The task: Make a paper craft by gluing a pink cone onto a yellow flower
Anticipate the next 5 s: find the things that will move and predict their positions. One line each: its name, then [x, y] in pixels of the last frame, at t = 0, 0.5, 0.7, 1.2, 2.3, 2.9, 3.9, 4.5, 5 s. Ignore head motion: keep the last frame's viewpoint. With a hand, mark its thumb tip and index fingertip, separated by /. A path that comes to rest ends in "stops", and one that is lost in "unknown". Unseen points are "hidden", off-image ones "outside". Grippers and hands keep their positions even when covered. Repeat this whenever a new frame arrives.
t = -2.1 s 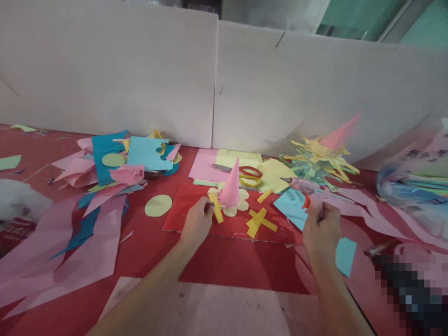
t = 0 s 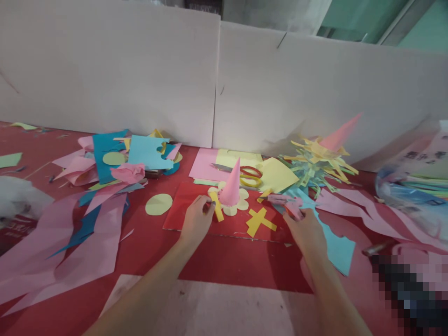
yellow paper strip: [217, 207] [228, 211] [236, 220] [233, 215] [232, 217] [232, 217] [231, 218] [231, 222] [231, 226]
left hand: [213, 204]/[213, 207] [225, 207]/[224, 212] [232, 214]/[232, 217] [228, 213]/[228, 214] [225, 213]/[228, 211] [225, 216]/[227, 210] [226, 219]/[229, 211] [225, 220]/[229, 209] [225, 221]/[227, 219]
right hand: [284, 212]/[295, 213] [250, 217]/[247, 229] [241, 224]/[240, 235] [237, 226]/[236, 236] [235, 231]/[235, 237] [235, 230]/[234, 236] [234, 231]/[233, 235] [238, 226]/[235, 211] [239, 225]/[233, 213]

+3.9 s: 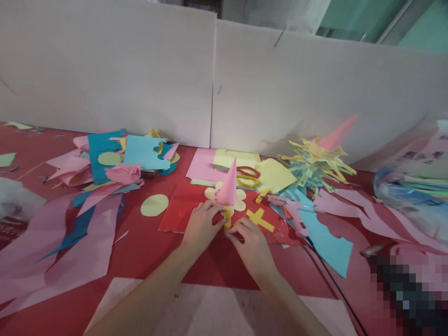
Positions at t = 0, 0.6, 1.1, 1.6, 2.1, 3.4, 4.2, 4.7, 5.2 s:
pink cone on yellow paper flower: [227, 189] [227, 189] [227, 189] [227, 189] [227, 189] [227, 189] [231, 190] [228, 179] [231, 190]
yellow paper strip: [227, 219] [227, 223] [227, 227] [227, 226] hidden hidden [229, 223] [222, 213] [220, 208]
left hand: [223, 219]/[225, 212] [222, 221]/[226, 209] [221, 222]/[224, 219] [221, 222]/[225, 212] [219, 223]/[226, 213] [222, 227]/[227, 214] [234, 173]/[230, 165] [230, 159]/[228, 158] [237, 174]/[238, 174]
right hand: [230, 232]/[229, 237] [235, 228]/[231, 212] [236, 226]/[230, 214] [235, 229]/[229, 223] [238, 234]/[227, 221] [235, 231]/[229, 212] [273, 210]/[269, 206] stops

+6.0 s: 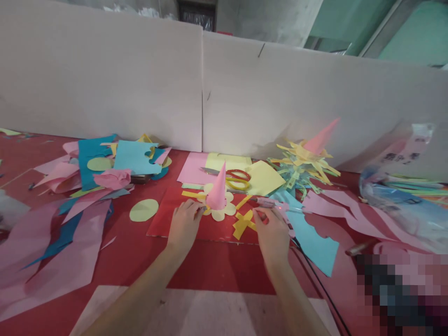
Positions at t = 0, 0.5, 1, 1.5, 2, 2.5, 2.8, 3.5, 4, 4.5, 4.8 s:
yellow paper strip: hidden hidden hidden [234, 216] [233, 216] [228, 208] [222, 205] [235, 218] hidden hidden hidden
bunch of yellow paper strips: [244, 223] [243, 223] [241, 220] [238, 216] [238, 219] [241, 219] [243, 221] [244, 225] stops
left hand: [203, 208]/[205, 209] [202, 212]/[204, 210] [222, 223]/[225, 222] [226, 227]/[229, 216] [221, 222]/[223, 222] [217, 214]/[217, 216] [215, 210]/[214, 212] [227, 225]/[224, 228] [210, 208]/[213, 212] [233, 244]/[233, 251] [227, 233]/[225, 243]
right hand: [259, 212]/[256, 211] [250, 216]/[253, 214] [252, 209]/[253, 211] [247, 209]/[251, 204] [245, 209]/[250, 205] [249, 208]/[252, 206] [253, 207]/[254, 207] [249, 208]/[246, 217] [260, 205]/[255, 210] [240, 220]/[233, 216] [242, 214]/[234, 216]

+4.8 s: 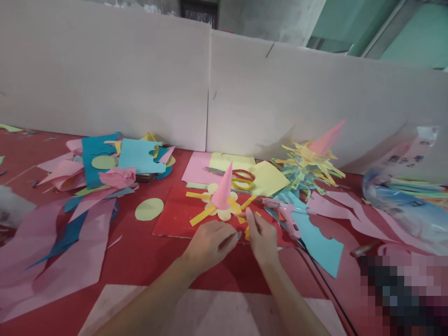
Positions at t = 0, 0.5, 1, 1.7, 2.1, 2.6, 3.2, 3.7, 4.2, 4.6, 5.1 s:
pink glue gun: [286, 211] [286, 211] [286, 211] [286, 211] [286, 211] [281, 208] [272, 199] [252, 206] stops
yellow paper strip: hidden [231, 209] [234, 217] [235, 220] [213, 202] [207, 201] stops
left hand: [234, 234]/[232, 243] [235, 225]/[233, 233] [235, 232]/[233, 236] [233, 225]/[232, 228] [215, 208]/[214, 212] [206, 206]/[207, 209] stops
right hand: [249, 214]/[240, 216] [241, 220]/[233, 216] [241, 217]/[243, 204] [239, 217]/[241, 209] [283, 206]/[276, 207] [284, 210]/[288, 214] [280, 206]/[281, 209] [254, 220]/[262, 213] stops

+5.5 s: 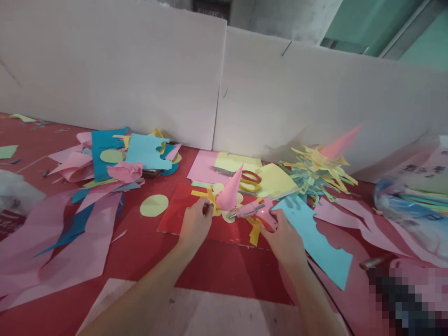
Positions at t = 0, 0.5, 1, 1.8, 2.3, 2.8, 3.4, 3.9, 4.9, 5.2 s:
pink glue gun: [260, 210] [260, 209] [281, 205] [296, 215] stops
yellow paper strip: [213, 203] [212, 202] [212, 201] [222, 199] [236, 211] [230, 211] [233, 212] [230, 217] [230, 222] [231, 224]
left hand: [211, 207]/[212, 210] [211, 207]/[212, 210] [211, 207]/[212, 210] [221, 211]/[220, 213] [235, 221]/[234, 224] [232, 215]/[229, 220] [234, 219]/[232, 222] [224, 212]/[224, 213] [226, 219]/[228, 213] [227, 220]/[228, 214]
right hand: [262, 223]/[269, 217] [262, 222]/[270, 216] [274, 214]/[285, 215] [285, 213]/[284, 214] [240, 226]/[239, 236] [235, 233]/[236, 225] [241, 232]/[235, 233] [238, 233]/[235, 235] [234, 237]/[232, 241] [233, 238]/[231, 241]

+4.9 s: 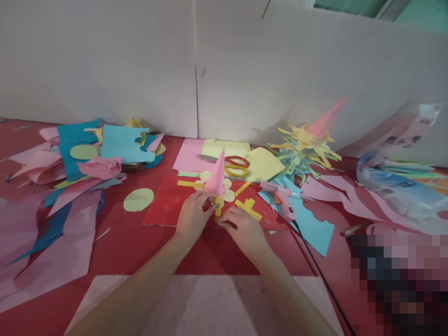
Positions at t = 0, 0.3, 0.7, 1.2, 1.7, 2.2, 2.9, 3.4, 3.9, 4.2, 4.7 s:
left hand: [214, 206]/[216, 200] [215, 206]/[216, 200] [215, 205]/[217, 200] [214, 205]/[216, 200] [213, 207]/[216, 200] [213, 209]/[217, 199] [208, 214]/[218, 202] [208, 214]/[218, 203] [208, 215]/[217, 204] [209, 215]/[219, 204] [220, 181]/[218, 169]
right hand: [222, 222]/[220, 226] [222, 223]/[220, 226] [222, 222]/[220, 226] [222, 221]/[220, 226] [223, 221]/[220, 226] [225, 220]/[221, 227] [227, 221]/[222, 227] [225, 223]/[221, 227] [226, 222]/[221, 227] [224, 218]/[222, 220] [295, 194]/[296, 197]

